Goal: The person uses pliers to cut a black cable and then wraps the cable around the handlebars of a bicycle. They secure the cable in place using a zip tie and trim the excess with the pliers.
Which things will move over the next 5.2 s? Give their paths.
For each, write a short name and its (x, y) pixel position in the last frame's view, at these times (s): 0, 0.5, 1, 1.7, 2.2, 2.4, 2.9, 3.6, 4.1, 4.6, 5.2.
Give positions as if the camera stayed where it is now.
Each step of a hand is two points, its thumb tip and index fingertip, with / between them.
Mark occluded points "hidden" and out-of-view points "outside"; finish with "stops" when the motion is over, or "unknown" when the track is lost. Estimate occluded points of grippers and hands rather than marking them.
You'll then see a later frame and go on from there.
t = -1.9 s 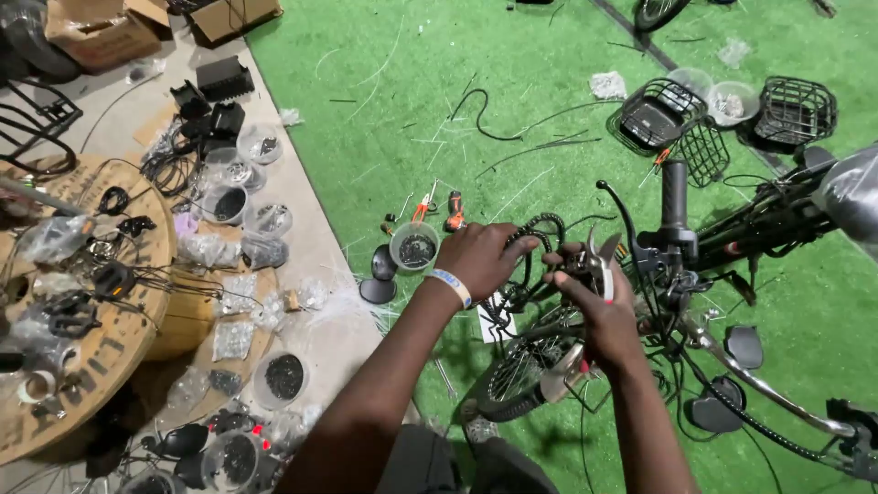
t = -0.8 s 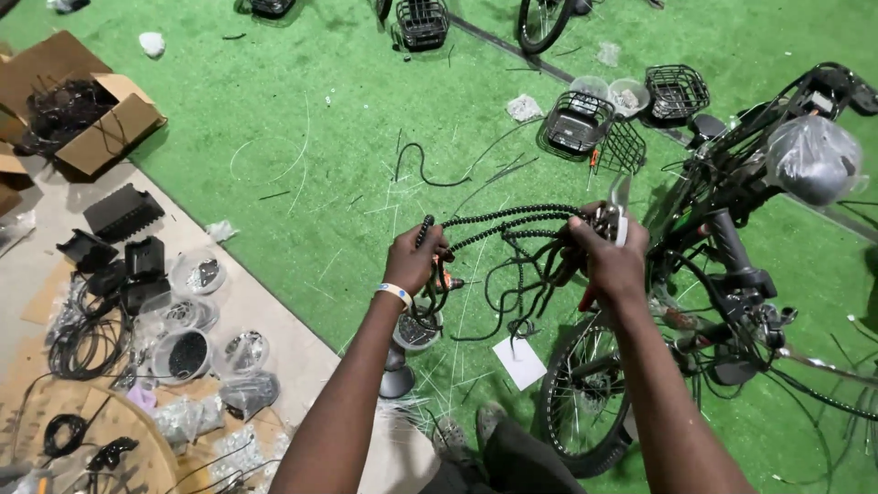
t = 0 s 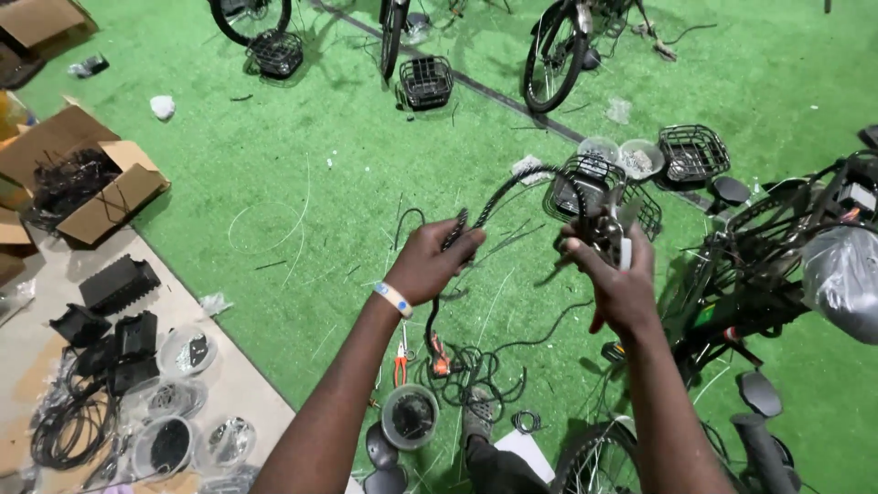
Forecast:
red-handled cutting pliers: (617, 247) (537, 235) (554, 210) (493, 245) (441, 312) (435, 349) (435, 359) (471, 263) (474, 230) (456, 118) (392, 6)
bundle of black spiral cable wrap: (514, 192) (521, 188) (517, 199) (459, 252) (402, 282) (401, 347) (411, 318) (440, 254) (436, 215) (375, 133) (364, 29)
left hand: (484, 234)/(474, 254) (515, 103)/(529, 138) (500, 191)/(502, 190) (447, 275)/(449, 281) (393, 385)/(426, 384) (355, 342)/(365, 340) (419, 322)/(397, 318) (445, 243)/(445, 262) (436, 202)/(409, 211) (378, 121)/(384, 128) (369, 28)/(378, 41)
right hand: (569, 246)/(590, 220) (491, 229)/(522, 217) (516, 204)/(548, 207) (467, 254)/(466, 245) (412, 296)/(411, 278) (401, 348)/(401, 351) (416, 358)/(427, 334) (454, 266)/(447, 254) (456, 219)/(445, 228) (470, 99)/(458, 96) outside

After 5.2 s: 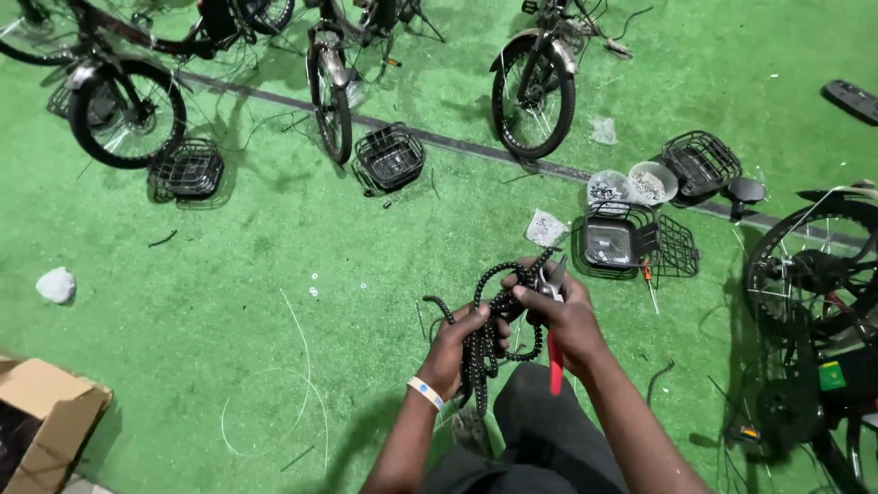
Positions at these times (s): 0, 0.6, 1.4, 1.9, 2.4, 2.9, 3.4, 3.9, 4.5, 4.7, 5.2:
red-handled cutting pliers: (550, 299) (505, 171) (538, 13) outside outside outside outside (500, 9) (491, 16) (489, 23) (476, 90)
bundle of black spiral cable wrap: (491, 322) (460, 220) (479, 120) (509, 69) (477, 69) (469, 68) (464, 90) (459, 64) (456, 51) (471, 72) (464, 105)
single strip of black spiral cable wrap: hidden hidden hidden hidden hidden hidden hidden outside outside outside (455, 45)
left hand: (488, 307)/(498, 311) (465, 158)/(465, 157) (478, 31)/(470, 39) (461, 15)/(460, 13) (456, 32)/(456, 40) (458, 34)/(461, 42) (464, 10)/(469, 12) outside outside outside (456, 45)/(457, 55)
right hand: (499, 284)/(529, 257) (484, 137)/(506, 145) outside outside outside outside outside outside/(498, 8) (489, 7)/(494, 11) (490, 10)/(500, 20) (482, 85)/(484, 89)

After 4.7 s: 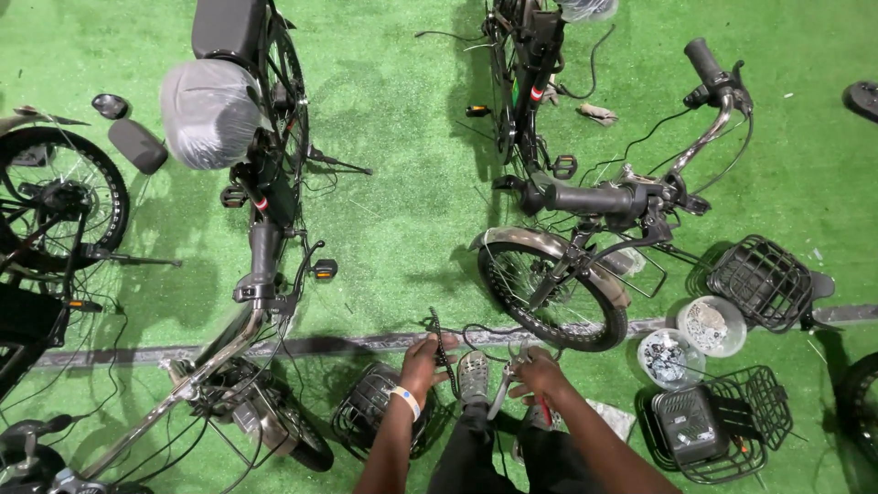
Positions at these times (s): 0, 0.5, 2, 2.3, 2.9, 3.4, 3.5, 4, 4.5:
red-handled cutting pliers: (517, 373) (492, 368) hidden hidden (488, 329) stops
bundle of black spiral cable wrap: (473, 340) (458, 328) stops
single strip of black spiral cable wrap: (443, 353) (445, 343) (677, 331) (685, 345) (804, 254) (767, 177) (753, 153) (735, 214) (795, 238)
black electric bicycle with chrome handlebars: (576, 185) (576, 185) (576, 185) (576, 185) (597, 187) (600, 177) (600, 175) (591, 175) (582, 174)
thin black brake cable: (731, 162) (731, 162) (731, 162) (731, 162) (731, 162) (731, 162) (731, 162) (739, 171) (777, 189)
left hand: (434, 334)/(452, 340) (450, 349)/(457, 363) (563, 360)/(561, 385) (582, 349)/(589, 344) (700, 281)/(666, 258) (693, 215)/(664, 220) (700, 199)/(660, 216) (576, 184)/(566, 200) (538, 159)/(505, 172)
right hand: (518, 369)/(528, 348) (498, 357)/(499, 354) (808, 278)/(795, 276) (771, 288)/(743, 287) (801, 212)/(793, 210) (756, 108)/(749, 119) (740, 109)/(743, 116) (715, 181)/(715, 176) (773, 220)/(743, 214)

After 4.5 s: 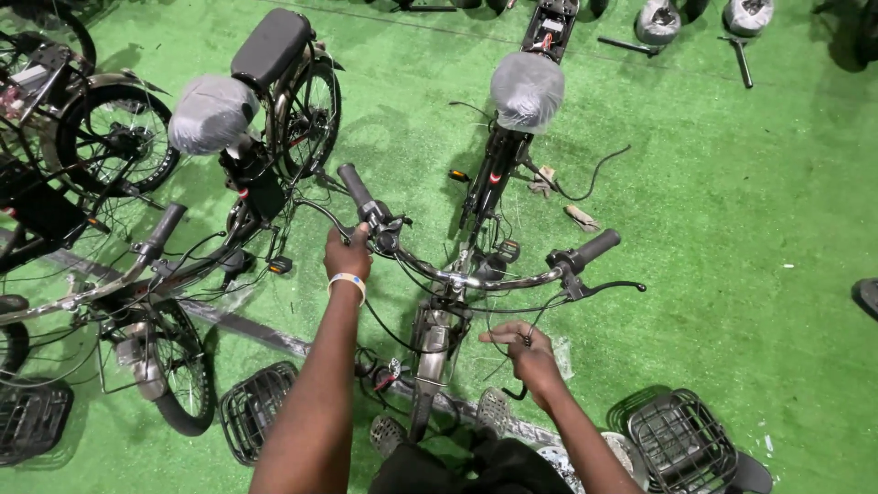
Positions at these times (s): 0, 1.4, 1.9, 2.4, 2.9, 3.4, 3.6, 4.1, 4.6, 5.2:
single strip of black spiral cable wrap: (524, 370) (507, 359) (627, 350) (573, 370) (567, 435) (574, 460) (587, 379) (595, 341) (570, 275) (567, 335)
thin black brake cable: (532, 322) (505, 339) (633, 317) (538, 329) (533, 365) (534, 397) (529, 406) (568, 396) (539, 312) (570, 288)
left hand: (363, 229)/(345, 231) (461, 369)/(471, 383) (492, 370)/(490, 379) (591, 347)/(591, 370) (485, 333)/(517, 321) (504, 412)/(504, 419) (478, 395)/(487, 386) (539, 321)/(533, 291) (506, 352)/(509, 355) (561, 282)/(560, 301)
right hand: (512, 347)/(493, 333) (510, 321)/(509, 322) (684, 302)/(671, 292) (541, 348)/(532, 317) (566, 410)/(549, 406) (583, 373)/(583, 363) (574, 363)/(566, 360) (596, 333)/(587, 332) (563, 269)/(571, 262) (553, 312)/(548, 298)

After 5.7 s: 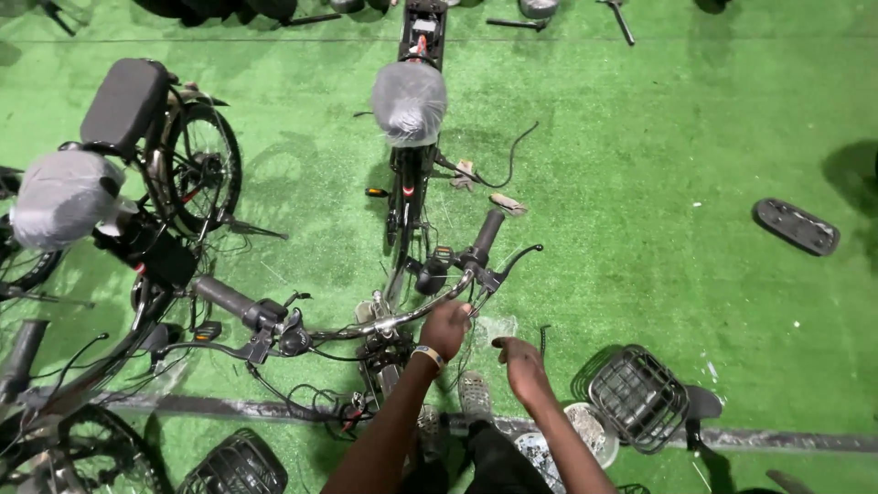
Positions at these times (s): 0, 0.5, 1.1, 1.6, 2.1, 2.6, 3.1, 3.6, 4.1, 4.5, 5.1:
single strip of black spiral cable wrap: (542, 350) (486, 370) (477, 352) (489, 317) (485, 313) (483, 321) (520, 323) (483, 329) (474, 336) (468, 340) (491, 372)
thin black brake cable: (471, 322) (470, 313) (470, 300) (471, 297) (470, 296) (472, 298) (473, 299) (475, 301) (474, 301) (472, 302) (460, 324)
left hand: (464, 304)/(469, 323) (462, 313)/(463, 306) (458, 314)/(466, 309) (462, 308)/(462, 306) (461, 305)/(463, 306) (467, 311)/(477, 313) (464, 317)/(472, 319) (471, 311)/(473, 311) (456, 314)/(467, 311) (456, 317)/(456, 314) (494, 396)/(486, 370)
right hand: (512, 336)/(490, 339) (484, 322)/(484, 322) (468, 309)/(467, 311) (471, 308)/(471, 305) (472, 309)/(471, 307) (474, 317)/(471, 311) (478, 323)/(465, 314) (472, 320)/(475, 320) (465, 323)/(472, 314) (467, 315)/(463, 309) (469, 321)/(466, 320)

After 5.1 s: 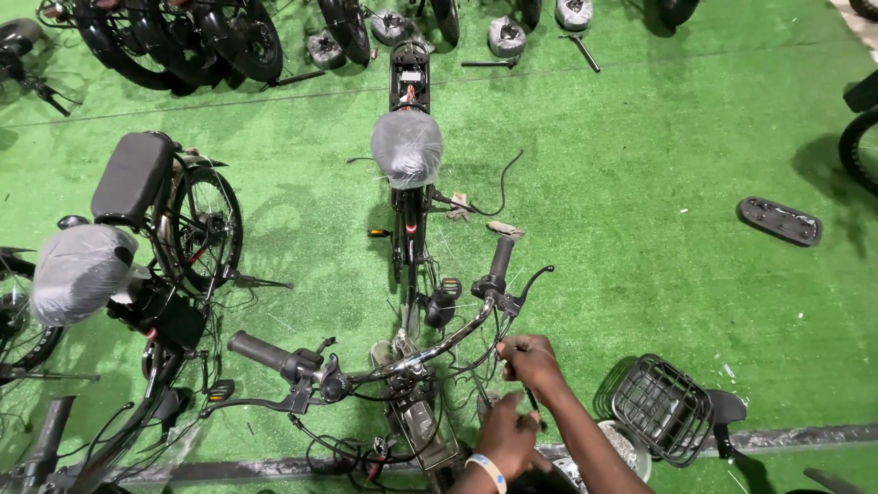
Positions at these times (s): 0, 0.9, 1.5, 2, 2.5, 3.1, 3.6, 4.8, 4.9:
single strip of black spiral cable wrap: (530, 394) (502, 355) (503, 376) (517, 390) (500, 356) (500, 378) (502, 359) (496, 381) (500, 375)
thin black brake cable: (491, 350) (496, 340) stops
left hand: (538, 417)/(524, 392) (485, 345)/(490, 349) (489, 360)/(490, 360) (493, 346)/(496, 342) (481, 350)/(482, 333) (483, 351)/(483, 354) (478, 361)/(484, 341) (483, 359)/(484, 365) (493, 374)/(496, 383)
right hand: (500, 346)/(497, 346) (498, 348)/(498, 348) (499, 354)/(493, 349) (508, 354)/(504, 350) (499, 353)/(498, 352) (498, 348)/(489, 345) (496, 352)/(496, 357) (493, 365)/(491, 358) (499, 349)/(491, 355)

